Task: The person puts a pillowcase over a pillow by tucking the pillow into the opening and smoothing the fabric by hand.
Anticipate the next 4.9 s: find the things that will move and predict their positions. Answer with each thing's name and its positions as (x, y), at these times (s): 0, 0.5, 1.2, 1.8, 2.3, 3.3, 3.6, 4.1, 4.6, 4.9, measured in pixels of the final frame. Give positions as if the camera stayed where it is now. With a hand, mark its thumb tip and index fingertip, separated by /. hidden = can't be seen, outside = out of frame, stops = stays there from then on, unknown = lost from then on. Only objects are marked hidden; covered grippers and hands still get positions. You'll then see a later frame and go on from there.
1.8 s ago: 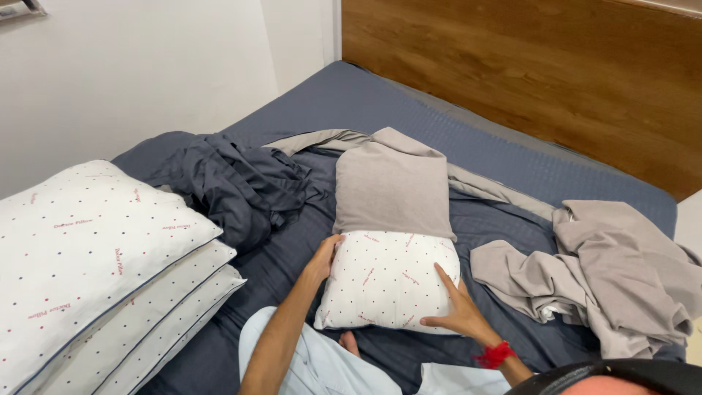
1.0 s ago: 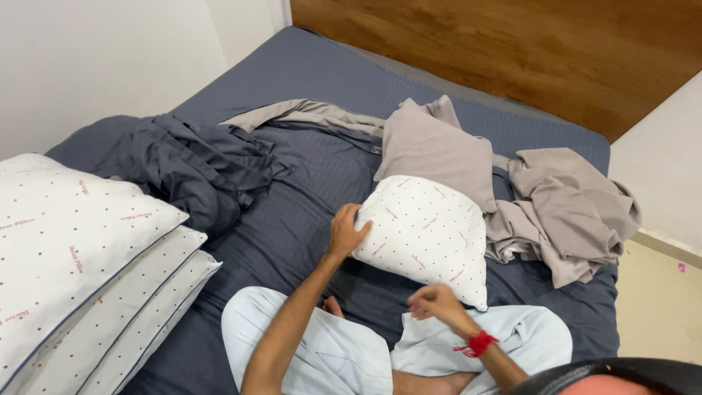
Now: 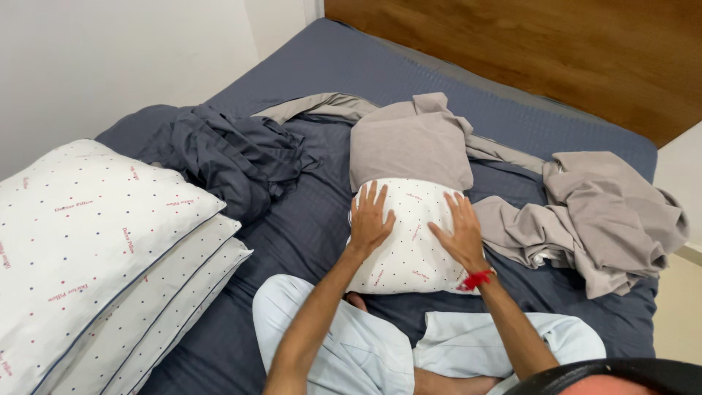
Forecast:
white dotted pillow: (411, 234) (411, 238) (424, 231) (410, 234) (413, 240) (421, 242) (431, 241) (418, 245) (455, 226) (423, 253)
grey pillowcase: (410, 145) (412, 145) (420, 145) (414, 140) (415, 145) (410, 146) (421, 144) (413, 151) (449, 104) (398, 152)
left hand: (389, 215)/(382, 190) (399, 215)/(391, 192) (381, 219)/(381, 201) (377, 184)/(375, 174) (381, 191)/(380, 187) (425, 195)/(428, 192) (440, 201)/(442, 199) (406, 189)/(405, 177) (454, 198)/(473, 169) (410, 234)/(419, 214)
right hand: (431, 226)/(448, 195) (417, 225)/(422, 201) (366, 191)/(368, 194) (404, 181)/(398, 174) (409, 192)/(407, 188) (458, 196)/(460, 190) (472, 198)/(473, 191) (461, 209)/(462, 203) (424, 238)/(424, 228) (403, 327)/(398, 310)

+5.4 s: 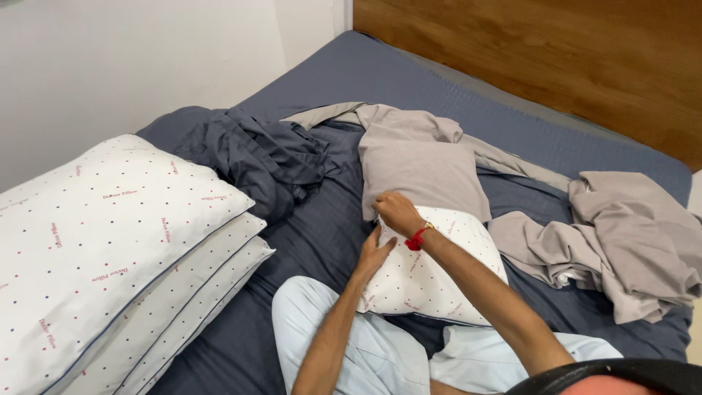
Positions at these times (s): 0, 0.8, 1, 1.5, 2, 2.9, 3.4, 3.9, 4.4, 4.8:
white dotted pillow: (426, 269) (421, 272) (424, 276) (436, 279) (437, 277) (437, 278) (438, 283) (433, 273) (426, 281) (461, 233)
grey pillowcase: (420, 167) (412, 173) (417, 174) (420, 177) (423, 175) (417, 173) (417, 175) (421, 169) (420, 182) (477, 119)
left hand: (395, 237)/(383, 222) (385, 230)/(384, 217) (391, 236)/(391, 227) (402, 234)/(402, 231) (399, 235)/(402, 230) (413, 230)/(415, 219) (440, 235)/(441, 232) (391, 222)/(388, 217) (387, 233)/(380, 225) (523, 225)/(519, 186)
right hand: (384, 211)/(379, 211) (413, 221)/(409, 216) (427, 232)/(420, 225) (475, 231)/(475, 227) (481, 239)/(485, 236) (471, 234)/(468, 223) (467, 235)/(469, 230) (476, 234)/(475, 230) (481, 267)/(489, 258) (416, 271)/(416, 258)

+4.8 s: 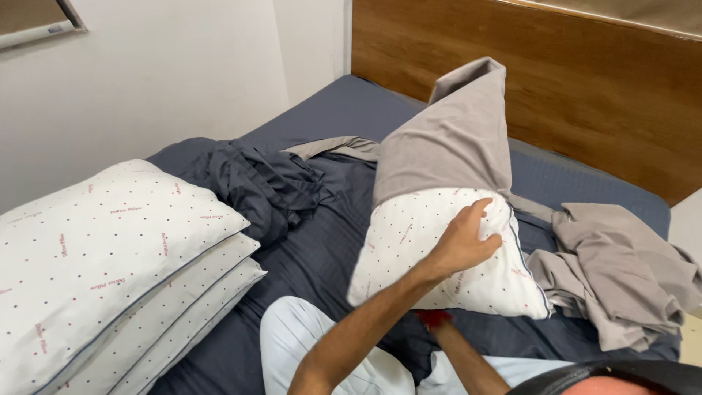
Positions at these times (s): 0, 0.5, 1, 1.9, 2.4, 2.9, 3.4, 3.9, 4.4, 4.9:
white dotted pillow: (439, 247) (408, 269) (405, 277) (403, 277) (412, 277) (417, 280) (412, 288) (402, 285) (415, 282) (407, 280)
grey pillowcase: (450, 140) (413, 188) (411, 183) (409, 181) (415, 177) (420, 183) (419, 185) (419, 194) (420, 188) (418, 185)
left hand: (490, 236)/(487, 200) (373, 255)/(361, 235) (365, 255)/(370, 241) (380, 231)/(384, 226) (400, 236)/(403, 231) (405, 240)/(412, 237) (435, 251)/(443, 248) (450, 268)/(452, 268) (376, 236)/(377, 229) (374, 229)/(369, 216)
right hand: (399, 286)/(400, 274) (403, 311)/(398, 304) (373, 227)/(371, 227) (413, 235)/(408, 230) (436, 235)/(438, 231) (451, 250)/(452, 244) (460, 256)/(461, 252) (469, 267)/(466, 262) (458, 253)/(458, 247) (455, 260)/(453, 252)

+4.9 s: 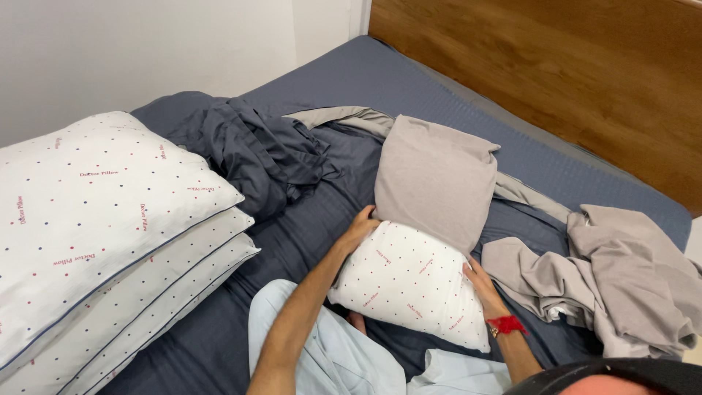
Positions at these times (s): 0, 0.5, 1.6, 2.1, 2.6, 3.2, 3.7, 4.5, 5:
white dotted pillow: (410, 280) (395, 260) (404, 261) (401, 262) (404, 269) (387, 276) (399, 276) (395, 276) (393, 280)
grey pillowcase: (435, 181) (429, 153) (411, 175) (405, 173) (408, 179) (404, 177) (410, 180) stops
left hand: (382, 222)/(378, 206) (447, 248)/(458, 221) (340, 223)/(342, 212) (339, 217)/(343, 218) (346, 227)/(349, 223) (354, 234)/(358, 223) (372, 246)/(376, 232) (422, 247)/(430, 243) (422, 235)/(425, 238)
right hand: (464, 266)/(463, 256) (361, 302)/(355, 293) (346, 216)/(350, 216) (341, 219)/(341, 219) (356, 227)/(351, 225) (389, 237)/(390, 232) (433, 240)/(433, 237) (452, 249)/(453, 244) (457, 259)/(455, 251)

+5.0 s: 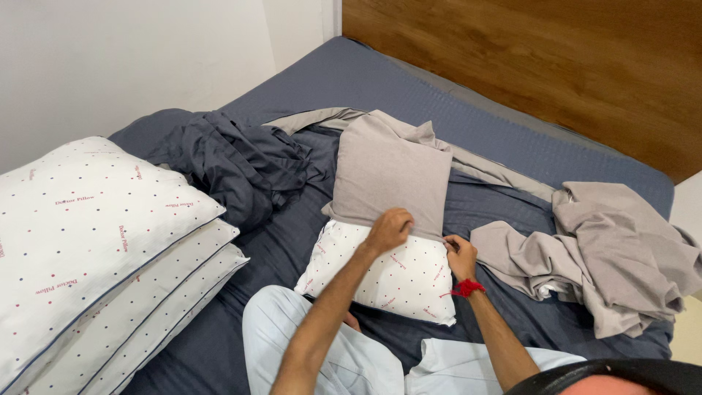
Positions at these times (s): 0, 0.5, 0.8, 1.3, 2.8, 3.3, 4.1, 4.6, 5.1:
white dotted pillow: (386, 271) (392, 236) (414, 259) (404, 256) (398, 270) (394, 202) (401, 255) (404, 254) (410, 245)
grey pillowcase: (392, 173) (413, 124) (435, 121) (423, 170) (423, 176) (397, 122) (401, 164) (401, 164) (397, 157)
left hand: (409, 223)/(412, 226) (402, 201)/(419, 163) (469, 211)/(488, 184) (362, 230)/(362, 223) (369, 224)/(366, 214) (344, 149)/(341, 138) (355, 222)/(354, 204) (347, 220)/(347, 213) (348, 214)/(351, 210)
right hand: (446, 243)/(444, 235) (422, 240)/(426, 218) (375, 301)/(380, 281) (393, 246)/(387, 237) (429, 238)/(431, 231) (455, 174)/(453, 171) (445, 231)/(455, 215) (362, 218)/(360, 216) (361, 211)/(358, 211)

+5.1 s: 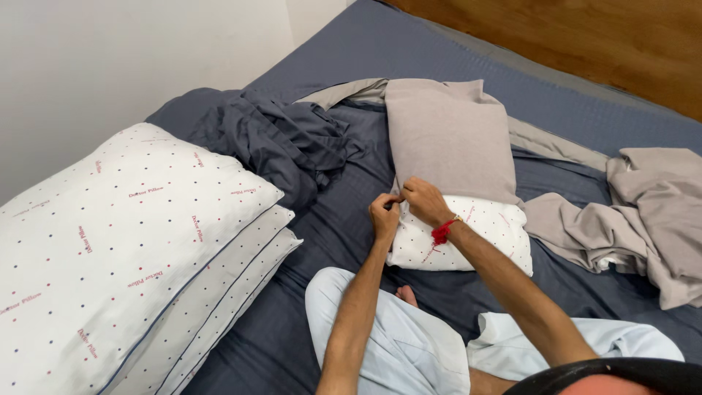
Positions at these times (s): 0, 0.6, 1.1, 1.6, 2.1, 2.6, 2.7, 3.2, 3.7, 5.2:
white dotted pillow: (463, 233) (458, 247) (455, 248) (460, 246) (465, 246) (464, 250) (464, 253) (446, 247) (440, 247) (452, 243)
grey pillowcase: (450, 140) (463, 151) (458, 152) (464, 148) (466, 150) (468, 152) (471, 153) (463, 152) (460, 151) (460, 148)
left hand: (396, 201)/(398, 196) (416, 218)/(422, 207) (433, 217)/(433, 214) (459, 212)/(461, 208) (472, 215)/(481, 210) (487, 221)/(489, 218) (486, 221)/(493, 218) (502, 224)/(504, 222) (496, 226)/(500, 223) (397, 204)/(396, 195)
right hand: (410, 197)/(407, 198) (455, 215)/(450, 209) (484, 218)/(480, 213) (497, 217)/(500, 212) (527, 212)/(531, 212) (514, 218)/(523, 217) (517, 217)/(526, 211) (518, 228)/(519, 223) (508, 224)/(510, 224) (505, 222)/(509, 217)

